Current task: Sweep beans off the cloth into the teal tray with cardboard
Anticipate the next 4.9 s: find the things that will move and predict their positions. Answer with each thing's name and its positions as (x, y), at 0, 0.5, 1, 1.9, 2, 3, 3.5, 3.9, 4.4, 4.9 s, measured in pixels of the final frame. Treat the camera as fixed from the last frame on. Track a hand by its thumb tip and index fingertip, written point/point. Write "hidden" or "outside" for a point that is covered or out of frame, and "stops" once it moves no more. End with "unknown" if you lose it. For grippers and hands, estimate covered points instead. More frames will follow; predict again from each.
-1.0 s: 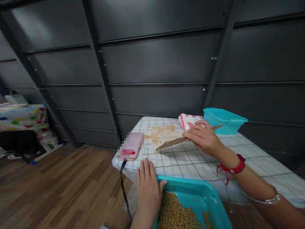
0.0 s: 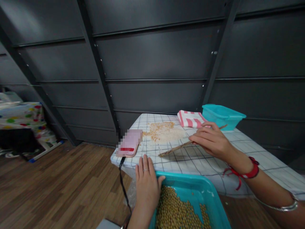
brown cardboard sheet: (189, 143) (194, 148) (204, 160) (186, 147) (184, 143) (175, 128) (170, 126) (165, 122) (156, 123) (151, 123)
right hand: (194, 140)/(189, 141) (199, 145)/(195, 146) (209, 160)/(204, 162) (178, 148)/(173, 147) (177, 142)/(172, 142) (168, 126)/(166, 127) (165, 126)/(163, 128) (167, 121)/(164, 122) (163, 119)/(162, 121) (159, 119)/(159, 122)

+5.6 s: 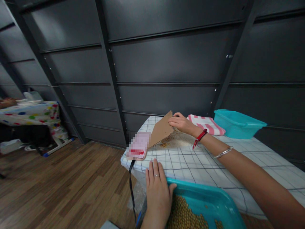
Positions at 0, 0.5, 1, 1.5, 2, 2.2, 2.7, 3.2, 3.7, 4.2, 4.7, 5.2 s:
brown cardboard sheet: (162, 130) (165, 132) (165, 132) (163, 131) (161, 131) (160, 130) (159, 132) (161, 130) (175, 133) (184, 122) (180, 129) (194, 135)
right hand: (171, 123)/(169, 127) (175, 126)/(172, 130) (176, 126)/(172, 129) (173, 125)/(168, 128) (171, 125)/(166, 128) (169, 124)/(165, 127) (169, 125)/(166, 129) (171, 124)/(167, 128) (186, 127)/(182, 132) (197, 117)/(191, 121) (182, 127)/(180, 129) (198, 134)/(196, 137)

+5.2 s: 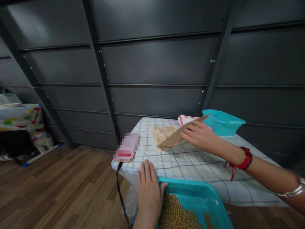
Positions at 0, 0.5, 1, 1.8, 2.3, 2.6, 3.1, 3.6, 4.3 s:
brown cardboard sheet: (181, 134) (174, 136) (189, 136) (198, 146) (201, 141) (207, 142) (211, 144) (210, 147) (211, 152)
right hand: (185, 133)/(183, 136) (176, 139)/(174, 140) (196, 138)/(191, 139) (214, 148)/(201, 148) (211, 144)/(201, 144) (222, 145)/(207, 144) (225, 147)/(209, 144) (223, 151)/(207, 149) (226, 155)/(209, 153)

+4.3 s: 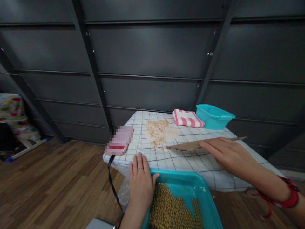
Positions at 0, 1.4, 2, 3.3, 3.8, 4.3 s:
brown cardboard sheet: (202, 144) (208, 144) (213, 147) (214, 158) (213, 152) (212, 150)
left hand: (156, 170)/(144, 156) (157, 170)/(145, 156) (158, 170)/(146, 156) (163, 173)/(149, 157) stops
right hand: (216, 146)/(200, 145) (223, 152)/(208, 150) (227, 153)/(209, 148) (219, 168)/(207, 162) (225, 157)/(212, 153) (219, 152)/(208, 150)

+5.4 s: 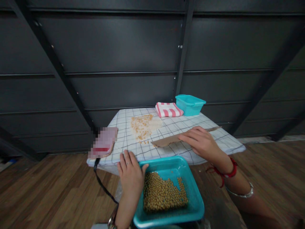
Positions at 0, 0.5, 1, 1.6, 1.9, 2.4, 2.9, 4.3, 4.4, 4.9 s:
brown cardboard sheet: (183, 137) (184, 141) (190, 155) (178, 136) (170, 135) (163, 134) (165, 136) (173, 144) (174, 145) (180, 148)
right hand: (190, 138)/(178, 139) (192, 142)/(180, 143) (197, 161)/(191, 162) (185, 138)/(175, 140) (173, 137)/(167, 138) (165, 135)/(157, 136) (169, 137)/(160, 138) (182, 143)/(172, 145) (183, 145)/(174, 147) (190, 147)/(181, 152)

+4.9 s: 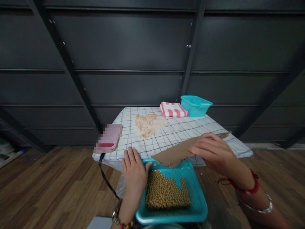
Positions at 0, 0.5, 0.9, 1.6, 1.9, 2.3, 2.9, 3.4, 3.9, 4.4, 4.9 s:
brown cardboard sheet: (188, 149) (187, 145) (179, 136) (181, 122) (175, 112) (173, 118) (170, 122) (172, 122) (170, 124) (170, 125) (174, 128)
right hand: (199, 149)/(189, 153) (197, 146)/(187, 148) (183, 139)/(173, 139) (187, 120)/(176, 121) (179, 111)/(171, 111) (177, 116)/(169, 116) (178, 121)/(168, 121) (179, 120)/(168, 122) (176, 122)/(166, 125) (175, 125)/(166, 128) (183, 126)/(172, 128)

